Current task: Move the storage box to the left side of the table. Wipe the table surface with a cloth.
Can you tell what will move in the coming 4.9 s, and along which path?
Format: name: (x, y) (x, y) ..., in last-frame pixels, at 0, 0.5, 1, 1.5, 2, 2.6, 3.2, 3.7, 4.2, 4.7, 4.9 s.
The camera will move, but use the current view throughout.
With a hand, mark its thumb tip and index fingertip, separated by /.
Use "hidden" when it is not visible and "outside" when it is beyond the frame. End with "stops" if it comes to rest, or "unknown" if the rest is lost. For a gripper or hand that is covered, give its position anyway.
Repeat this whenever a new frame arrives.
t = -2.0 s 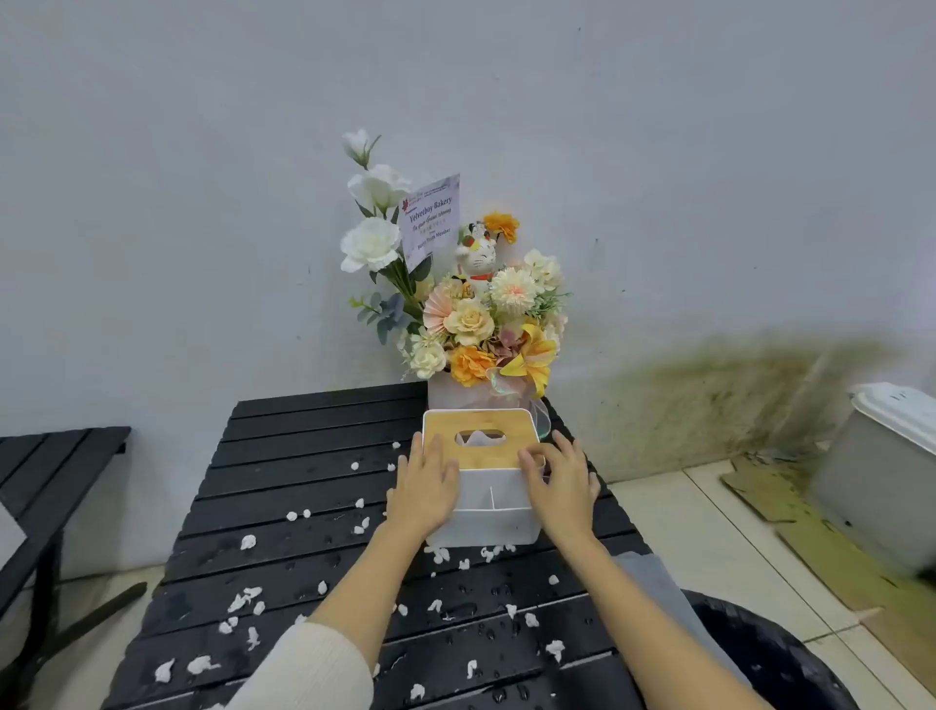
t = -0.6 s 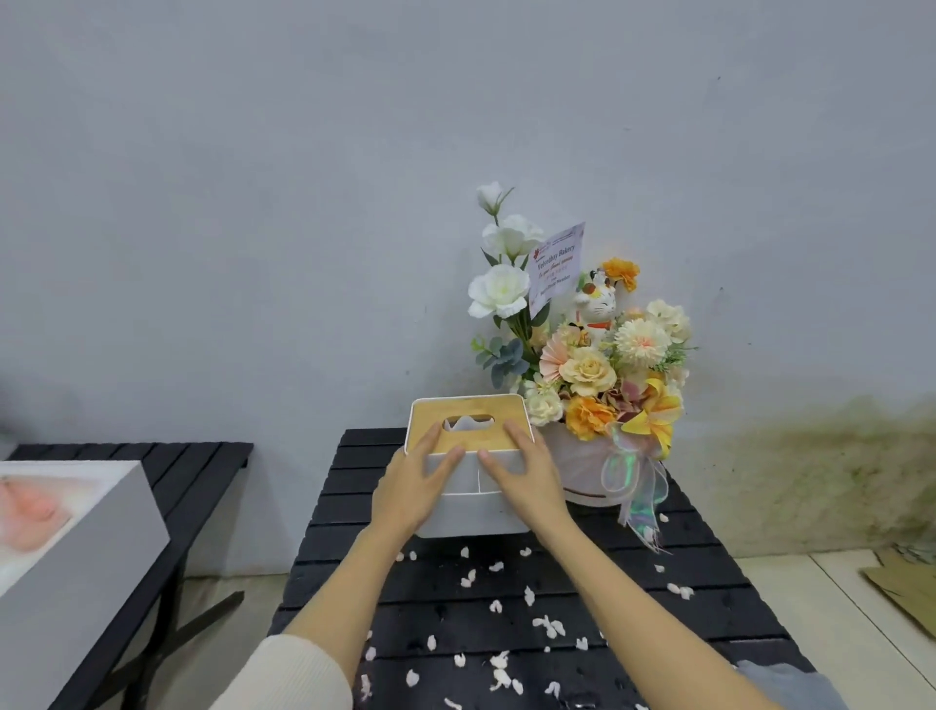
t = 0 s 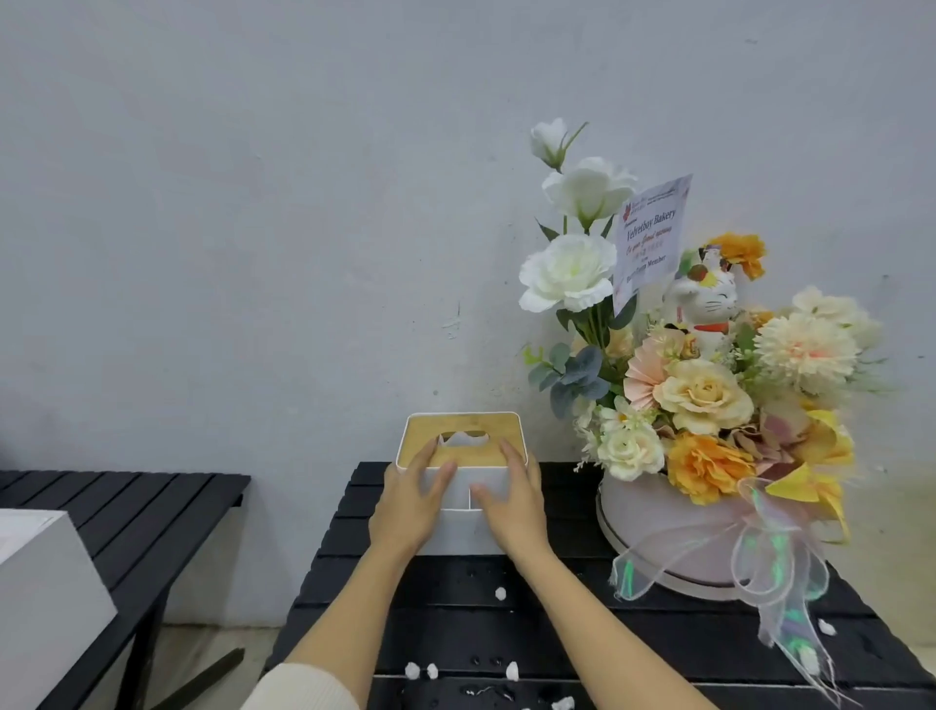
left hand: (453, 457)/(440, 436) (457, 450)/(443, 431) (535, 506)/(504, 454) outside/(702, 683) outside outside outside outside outside outside outside
right hand: (476, 484)/(497, 436) (479, 470)/(509, 423) (572, 520)/(589, 476) outside outside outside outside outside outside outside outside

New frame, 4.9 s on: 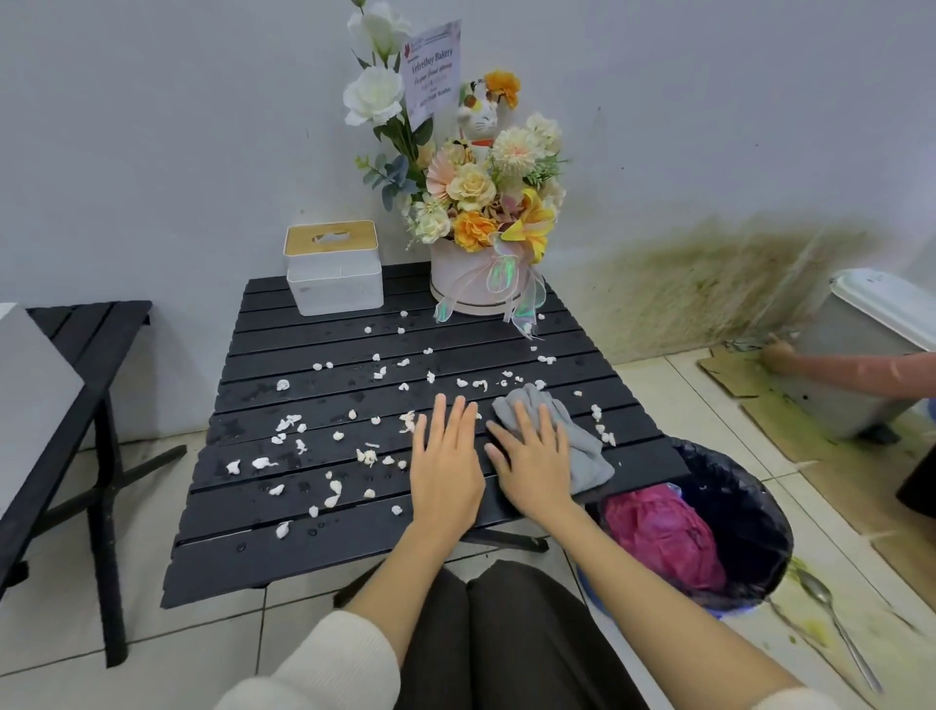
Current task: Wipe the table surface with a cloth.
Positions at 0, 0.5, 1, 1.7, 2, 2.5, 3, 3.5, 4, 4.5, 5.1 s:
grey cloth: (553, 436) (574, 413) (480, 384) (528, 417) (576, 419) (509, 359) (522, 334) (554, 369) (551, 297) (556, 331) (582, 350)
left hand: (465, 445)/(469, 419) (479, 457)/(475, 434) (456, 445)/(444, 430) (471, 449)/(464, 440) (499, 443)/(491, 430) (492, 421)/(485, 395) (487, 408)/(477, 377) (491, 405)/(478, 376) (495, 401)/(481, 384) (501, 384)/(486, 358) (503, 384)/(483, 363)
right hand: (494, 445)/(489, 438) (577, 422)/(554, 381) (458, 392)/(450, 362) (508, 426)/(501, 401) (565, 451)/(552, 409) (484, 363)/(481, 343) (505, 335)/(504, 314) (563, 380)/(545, 354) (562, 298)/(556, 260) (549, 324)/(539, 309) (582, 332)/(574, 325)

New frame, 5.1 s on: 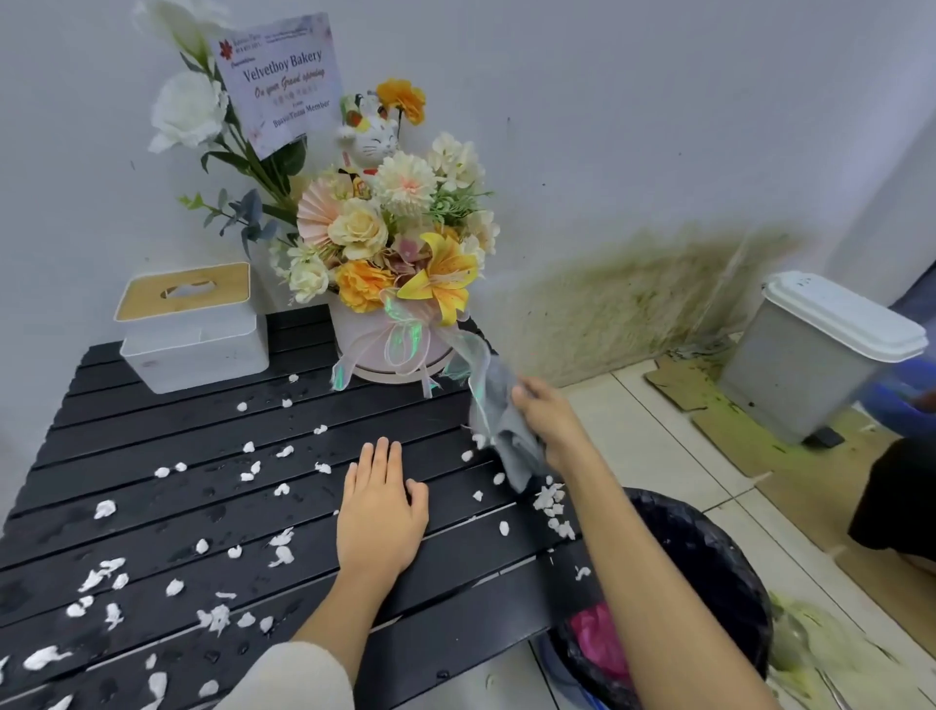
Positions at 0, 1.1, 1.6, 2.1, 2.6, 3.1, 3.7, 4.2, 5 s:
grey cloth: (507, 422) (493, 439) (463, 485) (528, 503) (516, 509) (625, 519) (671, 547) (679, 535) (582, 512)
left hand: (411, 478)/(392, 441) (408, 475)/(393, 437) (399, 477)/(392, 443) (414, 483)/(419, 469) (438, 520)/(431, 491) (445, 514)/(435, 494) stops
right hand: (509, 391)/(500, 382) (479, 429)/(467, 404) (427, 494)/(428, 451) (520, 501)/(507, 454) (477, 521)/(471, 506) (594, 513)/(591, 490) (671, 541)/(681, 512) (702, 518)/(684, 509) (567, 494)/(569, 460)

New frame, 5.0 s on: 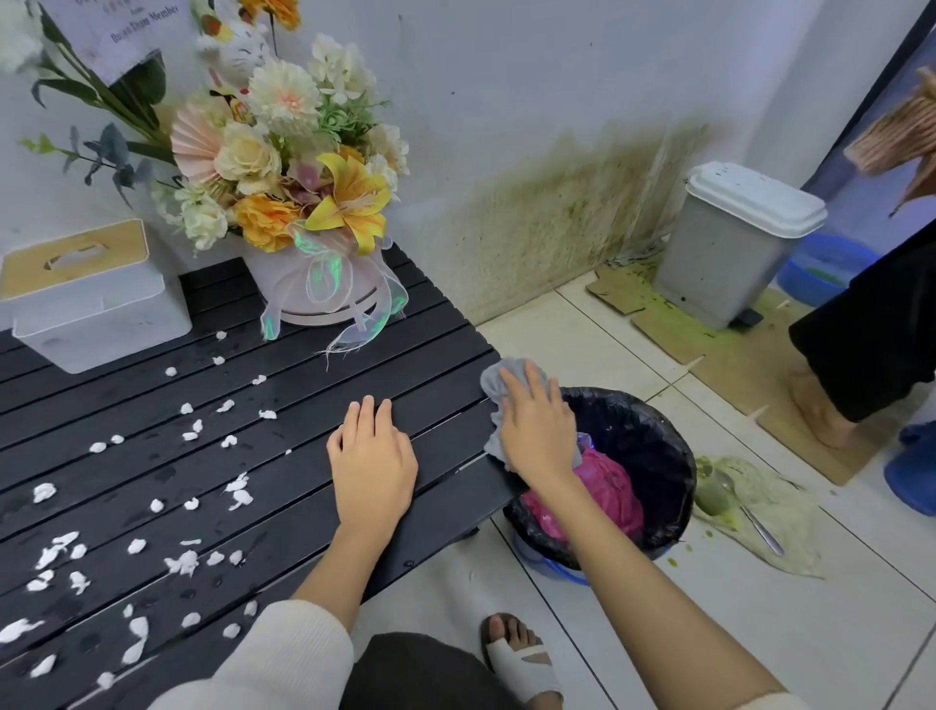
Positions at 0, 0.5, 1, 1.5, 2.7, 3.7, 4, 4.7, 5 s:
grey cloth: (521, 410) (443, 404) (496, 413) (383, 485) (352, 483) (185, 564) (131, 564) (181, 566) (85, 559)
bunch of white paper scraps: (154, 524) (154, 524) (154, 524) (154, 524) (154, 524) (237, 484) (264, 503) (248, 510) (252, 494)
left hand: (393, 429)/(385, 418) (385, 424)/(364, 392) (390, 422)/(370, 390) (333, 534)/(334, 482) (238, 552)/(267, 511) outside outside outside outside
right hand: (505, 397)/(505, 366) (419, 397)/(416, 372) (458, 407)/(472, 384) (356, 541)/(346, 505) (336, 516)/(320, 487) (209, 594)/(176, 571) (131, 561)/(118, 545) (188, 584)/(181, 556) (104, 550)/(68, 532)

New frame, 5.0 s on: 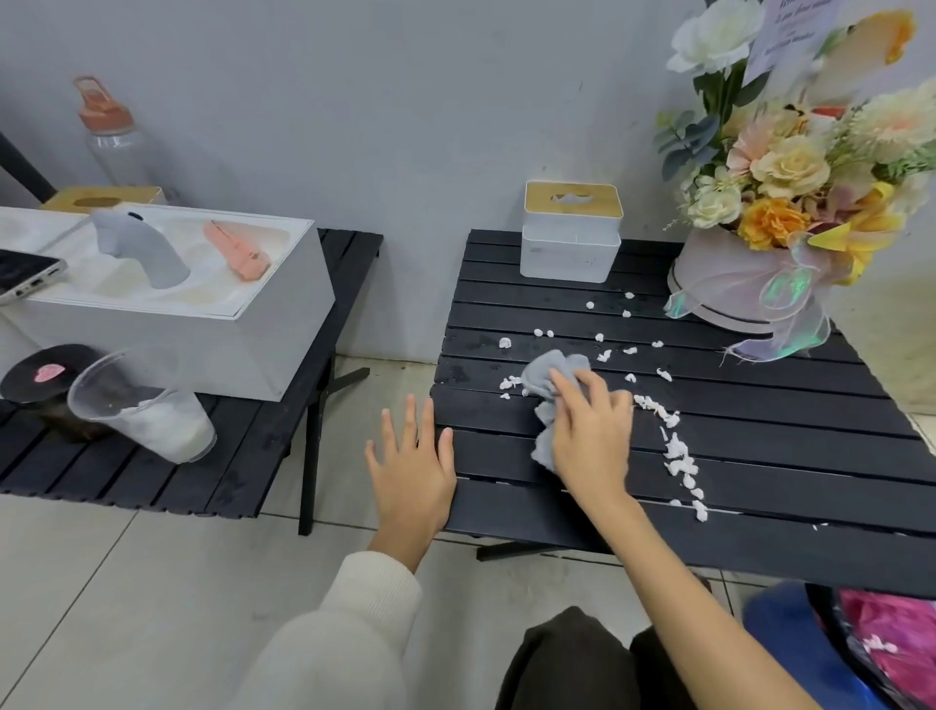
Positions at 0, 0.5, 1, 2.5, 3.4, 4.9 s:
grey cloth: (557, 401) (507, 375) (535, 376) (633, 403) (640, 461) (768, 469)
bunch of white paper scraps: (668, 432) (668, 432) (668, 432) (702, 455) (740, 433) (813, 453)
left hand: (446, 433)/(426, 398) (442, 432)/(426, 396) (429, 433)/(413, 400) (458, 436)/(453, 398) (591, 429)/(567, 393) (603, 447)/(563, 406)
right hand: (570, 403)/(557, 378) (496, 391)/(492, 354) (540, 376)/(523, 353) (639, 442)/(627, 395) (623, 483)/(618, 437) (753, 458)/(756, 427)

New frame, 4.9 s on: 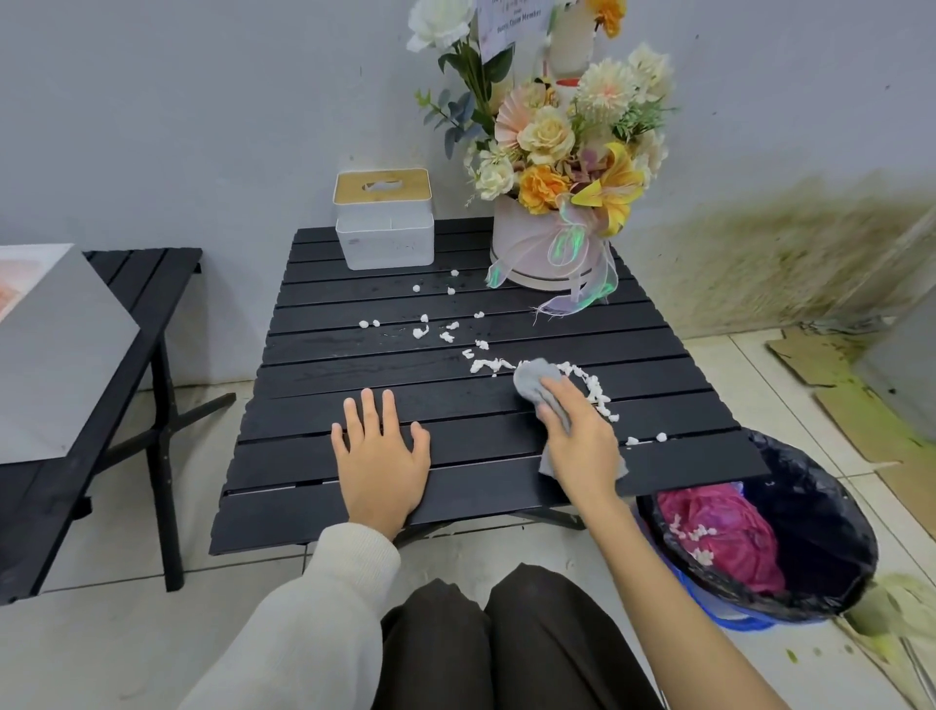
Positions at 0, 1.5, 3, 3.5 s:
grey cloth: (559, 410) (530, 385) (537, 368) (652, 368)
bunch of white paper scraps: (589, 388) (603, 384) (603, 384) (699, 406)
left hand: (415, 424)/(384, 393) (482, 398)/(464, 368) (485, 405)/(466, 385) (488, 404)/(468, 386)
right hand: (545, 404)/(546, 375) (507, 388)/(505, 357) (513, 361)/(509, 347) (638, 370)/(651, 336)

